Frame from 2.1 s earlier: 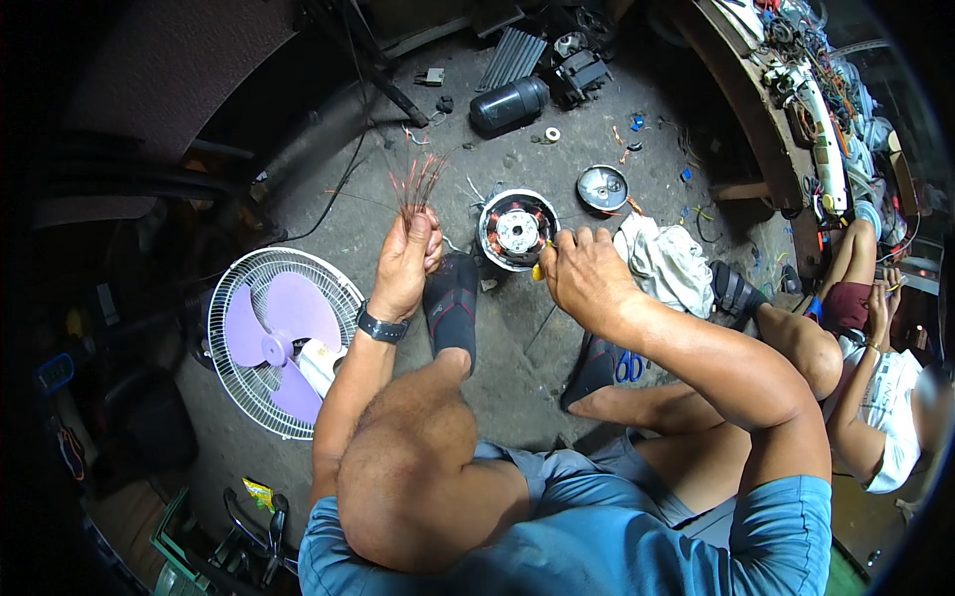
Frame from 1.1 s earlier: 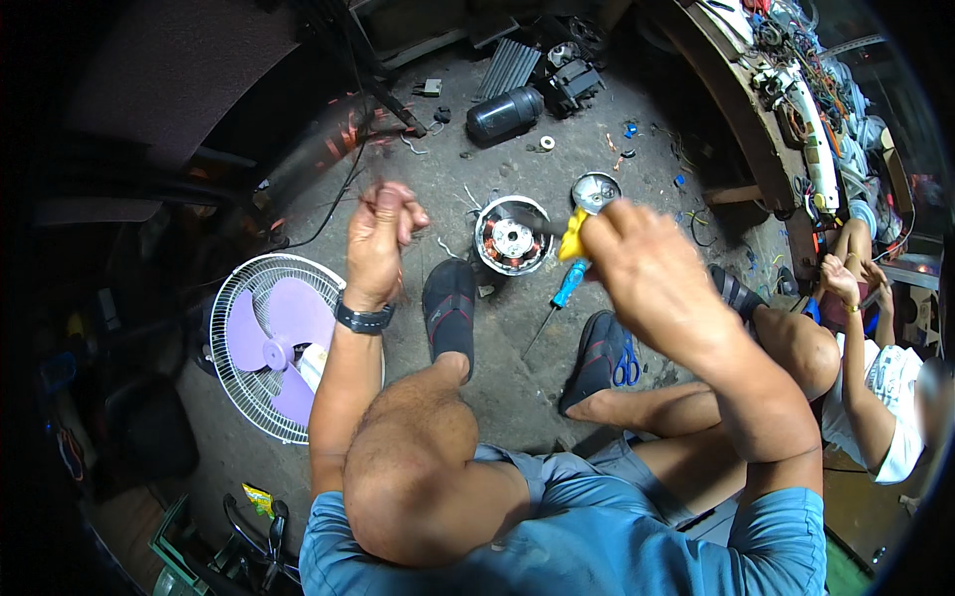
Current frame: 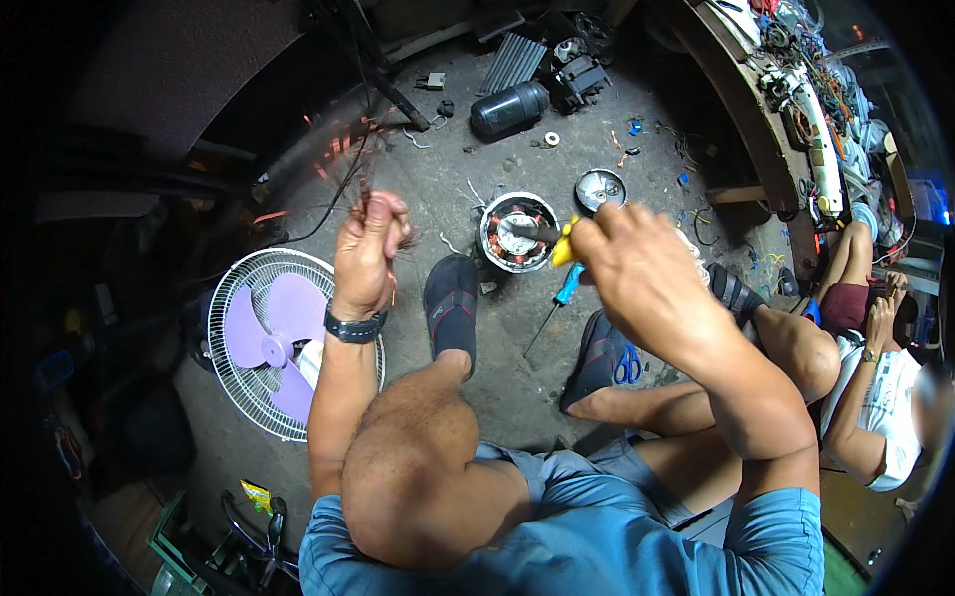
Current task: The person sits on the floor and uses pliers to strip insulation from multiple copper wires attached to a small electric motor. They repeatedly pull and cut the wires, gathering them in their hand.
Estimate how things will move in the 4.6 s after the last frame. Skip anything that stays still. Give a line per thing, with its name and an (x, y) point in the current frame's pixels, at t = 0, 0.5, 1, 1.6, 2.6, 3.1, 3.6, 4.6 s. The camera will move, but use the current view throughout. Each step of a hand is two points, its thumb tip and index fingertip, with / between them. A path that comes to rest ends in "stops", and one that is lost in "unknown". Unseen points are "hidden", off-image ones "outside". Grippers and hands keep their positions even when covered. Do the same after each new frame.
yellow-handled pliers: (564, 241) (539, 273) (552, 279) (570, 258) (544, 271) (572, 237) (543, 274) (544, 267)
bundle of copper wire strands: (355, 173) (411, 196) (472, 205) (340, 161) (429, 192) (395, 182) (353, 196) (367, 197)
left hand: (386, 202)/(408, 214) (431, 210)/(446, 221) (494, 253)/(497, 227) (368, 195)/(390, 199) (443, 221)/(453, 224) (423, 212)/(440, 220) (364, 210)/(385, 214) (382, 221)/(399, 227)
right hand: (593, 254)/(593, 244) (554, 275)/(561, 265) (582, 287)/(582, 276) (597, 262)/(600, 254) (574, 273)/(575, 261) (602, 267)/(601, 251) (558, 271)/(562, 264) (560, 264)/(558, 252)

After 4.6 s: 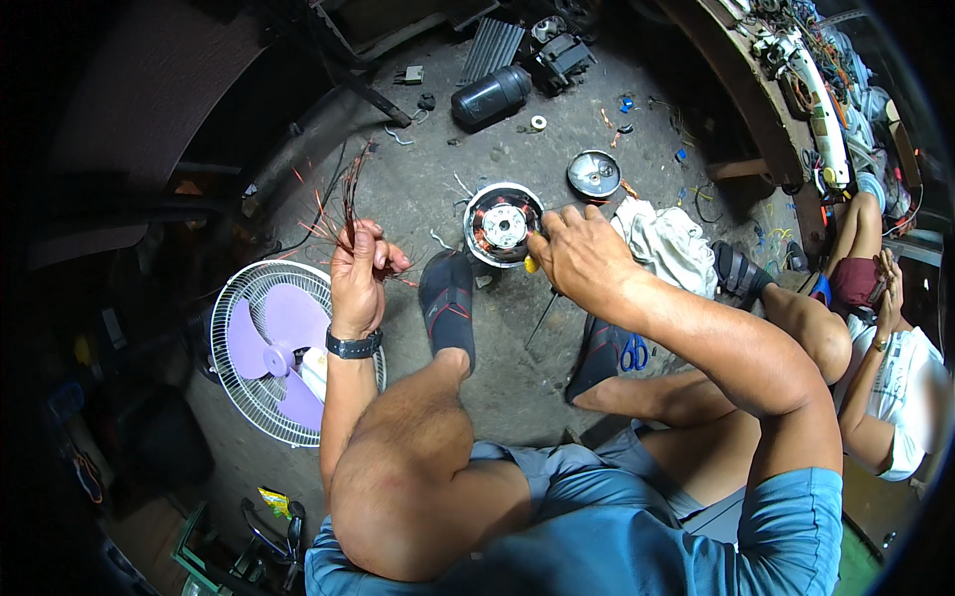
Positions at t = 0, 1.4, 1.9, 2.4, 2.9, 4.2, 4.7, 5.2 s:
yellow-handled pliers: (533, 261) (557, 218) (529, 265) (542, 263) (556, 258) (526, 260) (534, 265) (529, 258)
bundle of copper wire strands: (343, 206) (420, 181) (332, 206) (436, 191) (282, 191) (362, 214) (443, 213) (443, 210)
left hand: (360, 229)/(378, 232) (437, 220)/(452, 228) (342, 227)/(364, 228) (465, 231)/(470, 220) (310, 204)/(340, 205) (383, 230)/(402, 237) (462, 236)/(474, 234) (460, 236)/(471, 233)
right hand: (549, 256)/(547, 243) (589, 247)/(589, 220) (546, 263)/(551, 254) (574, 275)/(571, 259) (579, 263)/(583, 251) (545, 255)/(550, 247) (566, 271)/(562, 253) (547, 252)/(551, 242)

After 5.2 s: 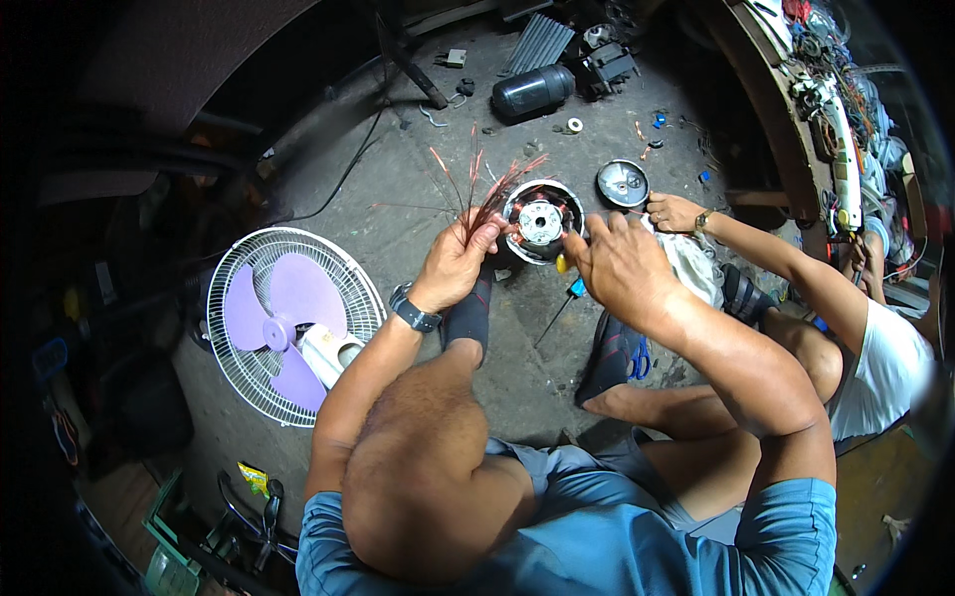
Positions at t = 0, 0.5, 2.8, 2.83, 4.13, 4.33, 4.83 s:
yellow-handled pliers: (564, 258) (565, 255) (571, 257) (573, 256) (570, 264) (590, 256) (569, 267)
bundle of copper wire strands: (480, 198) (473, 198) (444, 183) (456, 183) (428, 172) (488, 172) (395, 163)
left hand: (495, 227)/(506, 226) (488, 225)/(497, 225) (470, 214)/(475, 207) (481, 217)/(485, 206) (442, 197)/(453, 209) (505, 217)/(512, 212) (405, 183)/(430, 189)
right hand: (583, 254)/(587, 245) (574, 247)/(586, 243) (599, 261)/(600, 249) (604, 262)/(605, 250) (599, 269)/(599, 257) (629, 271)/(628, 254) (587, 267)/(593, 261)

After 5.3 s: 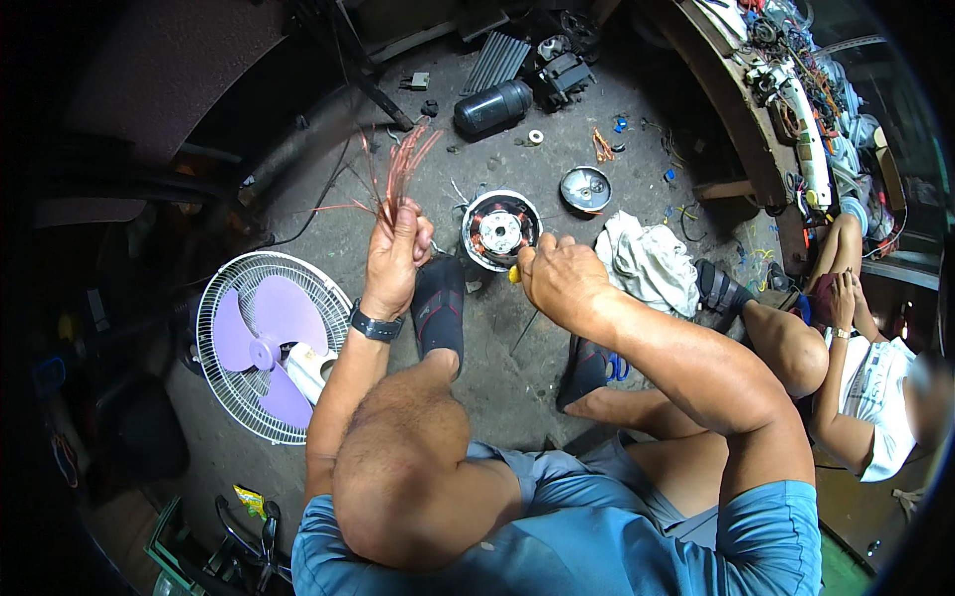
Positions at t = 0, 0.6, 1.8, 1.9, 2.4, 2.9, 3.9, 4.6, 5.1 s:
yellow-handled pliers: (516, 270) (537, 221) (531, 274) (551, 271) (560, 250) (518, 270) (543, 264) (517, 274) (547, 248)
bundle of copper wire strands: (394, 182) (484, 182) (412, 194) (434, 194) (365, 153) (396, 187) (379, 166) (425, 193) (495, 197)
left hand: (404, 209)/(419, 209) (465, 224)/(480, 232) (427, 225)/(439, 227) (452, 234)/(462, 225) (379, 195)/(401, 204) (400, 217)/(417, 228) (395, 197)/(416, 205) (444, 224)/(452, 220) (491, 241)/(492, 247)
right hand: (534, 273)/(541, 263) (582, 244)/(577, 223) (565, 278)/(565, 269) (576, 288)/(580, 269) (581, 270)/(585, 257) (531, 271)/(541, 262) (565, 268)/(568, 258) (543, 276)/(546, 263) (582, 271)/(580, 256)

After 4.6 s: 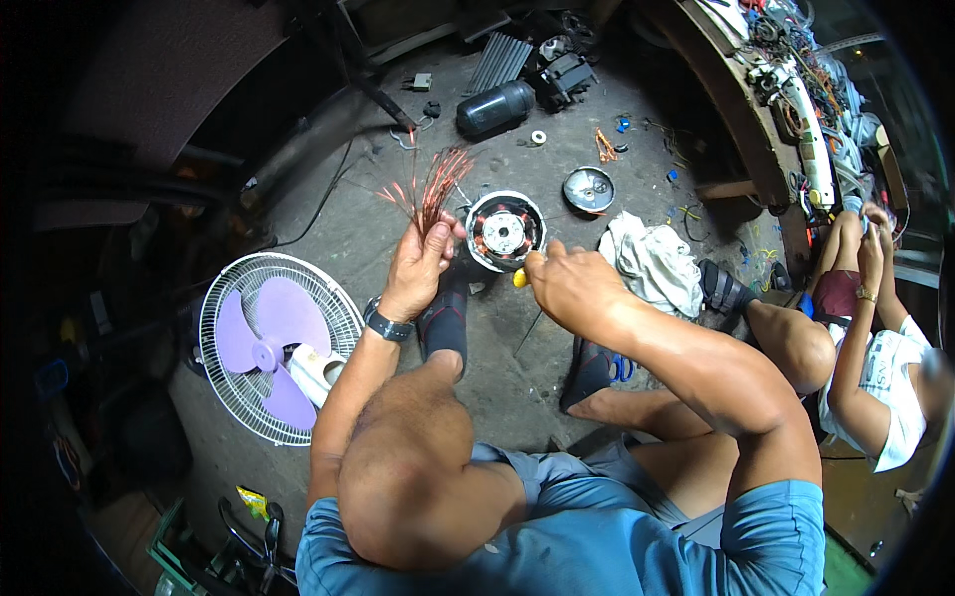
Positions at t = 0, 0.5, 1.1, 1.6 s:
yellow-handled pliers: (521, 274) (552, 248) (524, 273) (522, 272)
bundle of copper wire strands: (428, 194) (499, 198) (404, 196) (418, 195)
left hand: (447, 225)/(455, 220) (495, 242)/(496, 248) (420, 229)/(430, 228) (436, 229)/(444, 230)
right hand: (547, 276)/(550, 264) (587, 271)/(585, 256) (542, 272)/(552, 264) (541, 272)/(548, 265)

